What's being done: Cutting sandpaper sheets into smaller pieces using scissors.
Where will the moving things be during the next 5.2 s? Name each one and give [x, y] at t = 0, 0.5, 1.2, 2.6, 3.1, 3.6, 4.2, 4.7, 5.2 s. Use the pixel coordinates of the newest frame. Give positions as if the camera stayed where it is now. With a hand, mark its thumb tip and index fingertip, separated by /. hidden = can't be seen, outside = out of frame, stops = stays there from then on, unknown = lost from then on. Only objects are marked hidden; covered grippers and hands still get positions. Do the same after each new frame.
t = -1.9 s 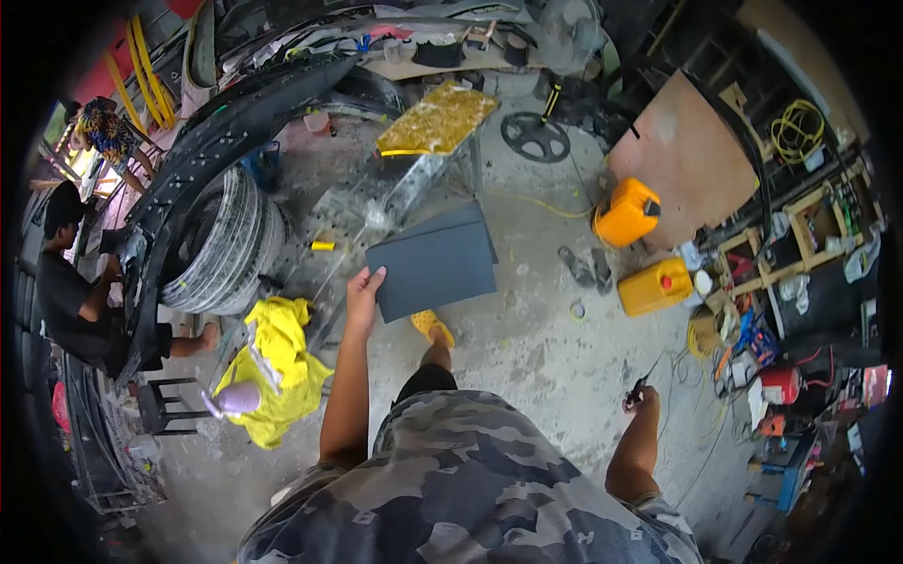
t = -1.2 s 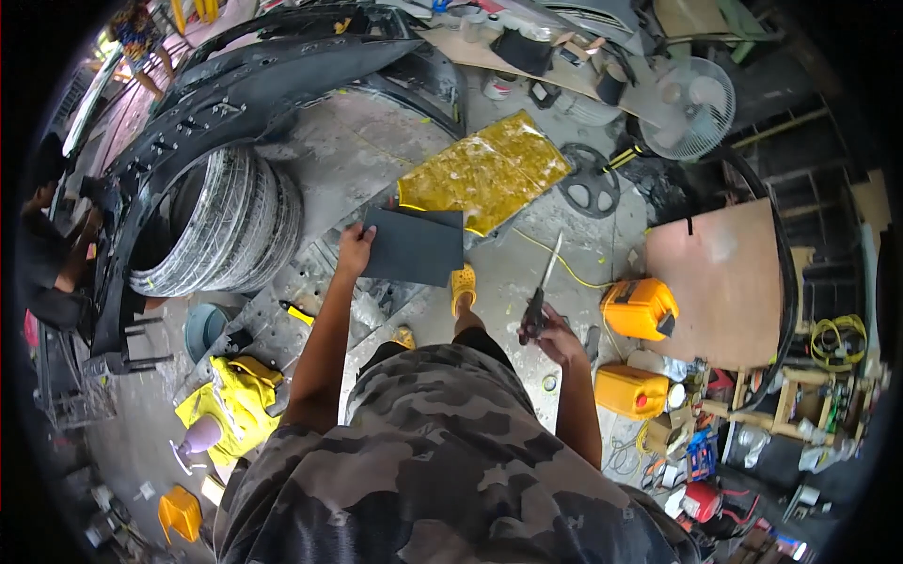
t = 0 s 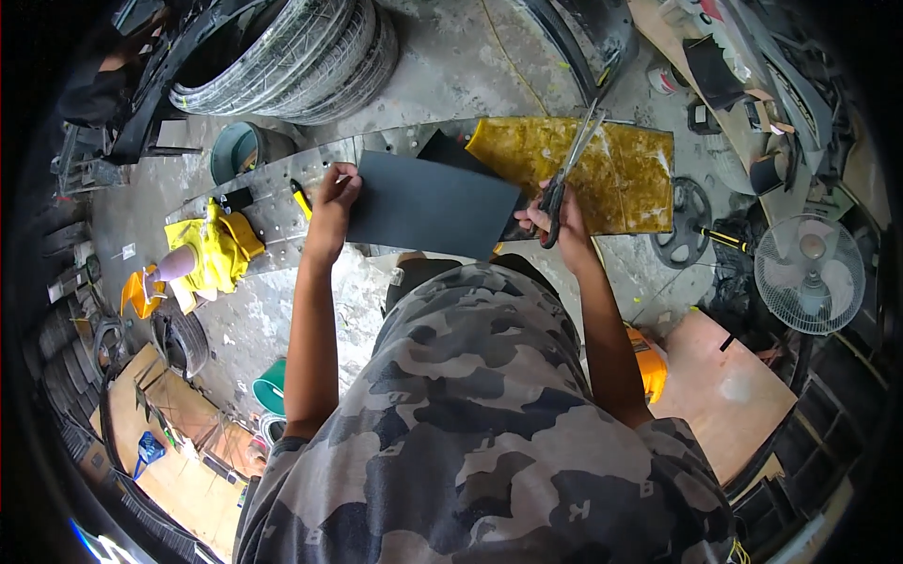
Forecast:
black-handled scissors: [560, 180] [552, 169] [538, 223] [531, 237] [573, 179] [542, 113] [529, 147] [543, 223] [501, 221]
yellow-backed sandpaper sheet: [430, 206] [433, 211] [412, 174] [392, 183] [405, 216] [437, 162] [424, 138] [358, 166] [387, 149]
left hand: [358, 180]/[358, 174] [346, 192]/[354, 184] [337, 161]/[334, 131] [347, 176]/[345, 136] [349, 198]/[359, 182] [307, 195]/[333, 186] [379, 191]/[391, 175] [335, 209]/[328, 193] [349, 208]/[346, 189]
right hand: [529, 214]/[542, 187] [519, 222]/[533, 172] [564, 254]/[540, 236] [551, 253]/[526, 242] [530, 198]/[552, 130] [495, 151]/[505, 114] [485, 161]/[514, 132] [551, 262]/[542, 220] [517, 255]/[503, 227]

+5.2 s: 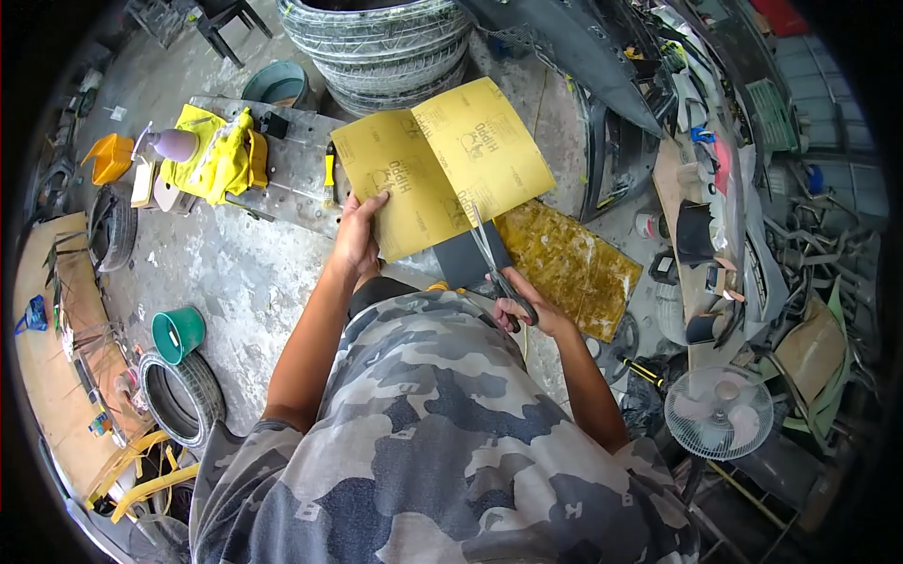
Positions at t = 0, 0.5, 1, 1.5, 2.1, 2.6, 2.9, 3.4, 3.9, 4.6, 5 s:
black-handled scissors: [495, 272] [497, 266] [499, 269] [498, 269] [499, 268] [499, 266] [499, 266] [503, 267] [499, 294] [472, 272] [470, 270]
yellow-backed sandpaper sheet: [443, 166] [455, 175] [460, 180] [462, 180] [470, 170] [471, 168] [469, 167] [466, 192] [429, 208] [437, 217] [445, 219]
left hand: [385, 193]/[387, 177] [399, 195]/[400, 179] [404, 198]/[406, 181] [406, 201]/[409, 181] [404, 201]/[407, 182] [408, 197]/[411, 176] [409, 196]/[412, 176] [400, 198]/[408, 189] [390, 240]/[390, 231] [395, 254]/[390, 237] [399, 255]/[393, 238]
right hand: [499, 303]/[491, 279] [496, 297]/[493, 272] [499, 298]/[496, 274] [496, 303]/[495, 276] [491, 307]/[493, 280] [490, 308]/[494, 277] [491, 308]/[495, 278] [496, 307]/[500, 276] [503, 322]/[500, 307] [476, 294]/[480, 299] [473, 295]/[472, 289]

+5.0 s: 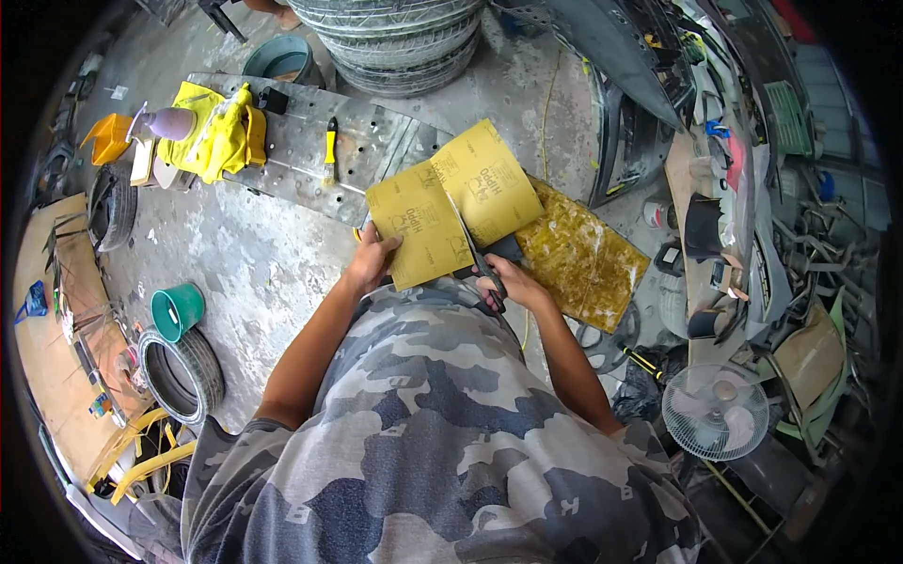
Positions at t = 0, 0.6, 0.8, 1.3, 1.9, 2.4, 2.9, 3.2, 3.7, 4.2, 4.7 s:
right hand: [477, 280]/[475, 273] [474, 282]/[476, 278] [473, 281]/[476, 280] [476, 287]/[476, 283] [469, 282]/[472, 279] [468, 271]/[472, 271] [464, 272]/[470, 272] [458, 267]/[465, 271] [460, 270]/[469, 271] [466, 257]/[469, 258] [467, 255]/[472, 257]

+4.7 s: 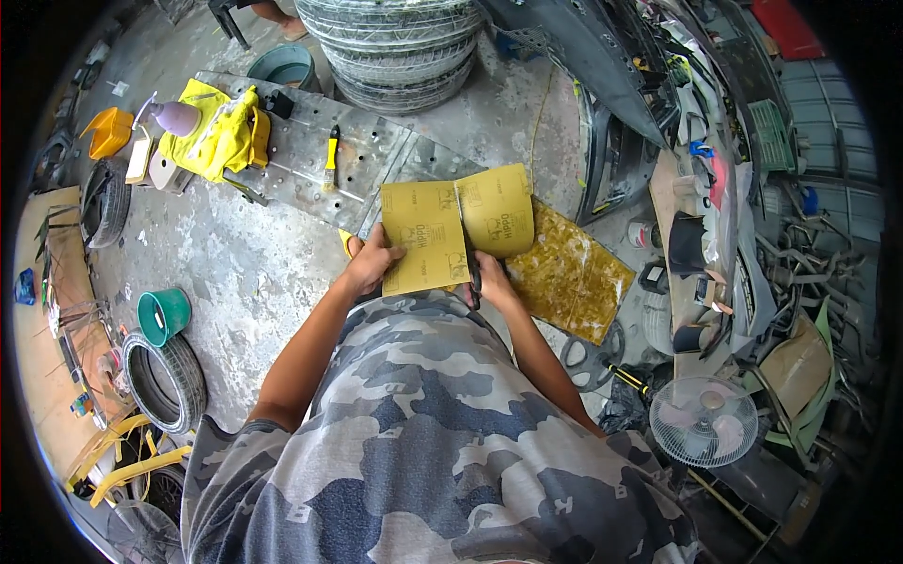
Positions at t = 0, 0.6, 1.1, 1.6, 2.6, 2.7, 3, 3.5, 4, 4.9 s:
black-handled scissors: [470, 257] [471, 259] [472, 244] [473, 243] [477, 240] [478, 239] [496, 235] [541, 225] [553, 230] [599, 273]
yellow-backed sandpaper sheet: [446, 230] [447, 230] [448, 233] [445, 235] [431, 240] [432, 239] [393, 206] [380, 194] stops
yellow-backed sandpaper half sheet: hidden hidden hidden hidden [508, 218] [509, 218] [513, 216] [502, 222] [516, 231] [562, 274]
small dark sandpaper piece with yellow back: [493, 260] [493, 260] [493, 260] [493, 260] [493, 260] [493, 260] [493, 260] [493, 260] [466, 238] [504, 262]
left hand: [404, 251]/[401, 227] [406, 248]/[402, 228] [406, 250]/[402, 227] [409, 252]/[405, 227] [406, 254]/[403, 235] [406, 253]/[402, 233] [372, 219]/[363, 196] [407, 229]/[399, 207] [454, 244]/[431, 226] [485, 248]/[478, 235]
right hand: [459, 265]/[463, 268] [459, 263]/[461, 268] [464, 253]/[464, 264] [467, 258]/[466, 264] [464, 255]/[467, 258] [465, 255]/[469, 256] [479, 257]/[486, 247] [511, 233]/[542, 225] [528, 244]/[557, 234] [577, 279]/[599, 273]

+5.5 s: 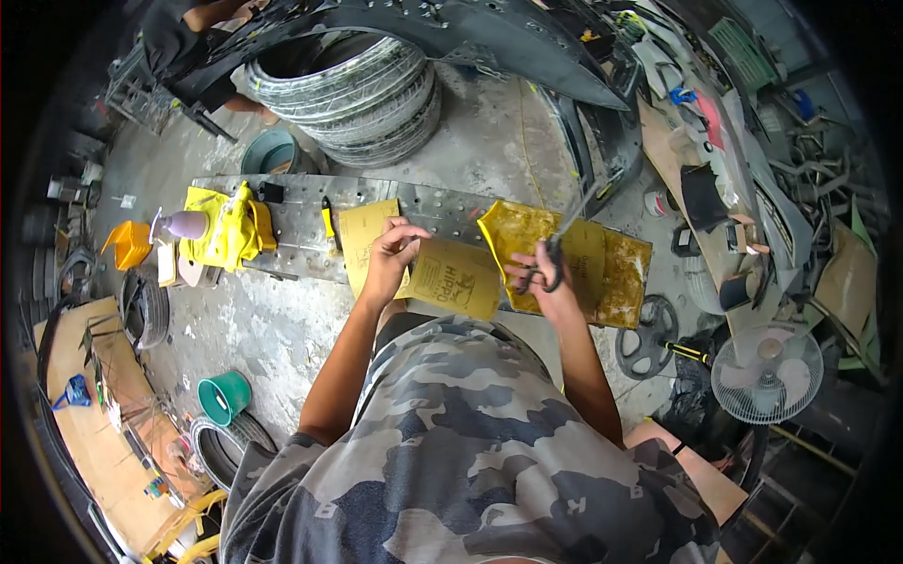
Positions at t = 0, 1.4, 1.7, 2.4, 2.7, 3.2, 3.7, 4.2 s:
black-handled scissors: [556, 243] [524, 268] [506, 257] [527, 235] [547, 218] stops
small dark sandpaper piece with yellow back: [454, 276] [489, 252] [469, 236] [492, 263] [525, 281] [536, 291] [528, 289] [523, 288]
left hand: [421, 243]/[425, 239] [450, 232]/[455, 227] [438, 230]/[428, 213] [448, 236]/[453, 212] [480, 254]/[490, 222] [484, 245]/[488, 226] [476, 242]/[479, 225] [470, 239]/[474, 224]
right hand: [543, 248]/[537, 245] [494, 263]/[515, 235] [482, 265]/[502, 237] [518, 255]/[528, 246] [511, 235]/[514, 220] [518, 240]/[525, 232] [537, 247]/[544, 234] [534, 241]/[543, 235]

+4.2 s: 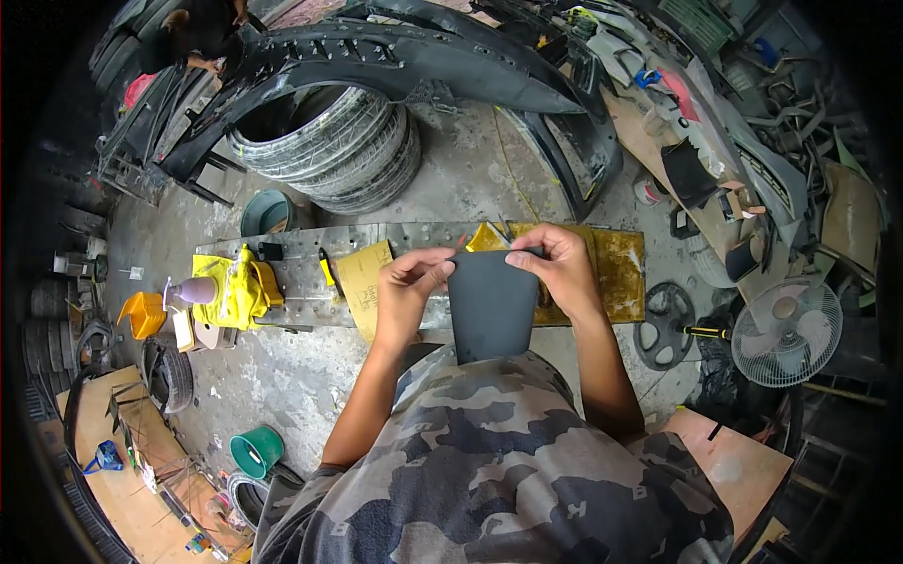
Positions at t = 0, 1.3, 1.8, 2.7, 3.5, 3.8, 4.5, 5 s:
yellow-backed sandpaper sheet: [361, 283] [361, 283] [361, 283] [361, 283] [387, 290] [395, 288] [360, 298] [346, 267]
small dark sandpaper piece with yellow back: [492, 305] [437, 254] [415, 264] [356, 265] [366, 287] stops
left hand: [449, 268]/[450, 253] [395, 229]/[391, 220] [386, 241]/[383, 233] [382, 241]/[376, 226] [396, 313]/[387, 325] [396, 313]/[387, 317] [375, 288]/[370, 294] [352, 290]/[349, 285]
right hand: [509, 257]/[517, 250] [472, 258]/[496, 267] [467, 279]/[486, 285] [460, 275]/[470, 281] [505, 290]/[512, 290] [457, 296]/[463, 296] [437, 274]/[446, 261] [406, 262]/[404, 245]

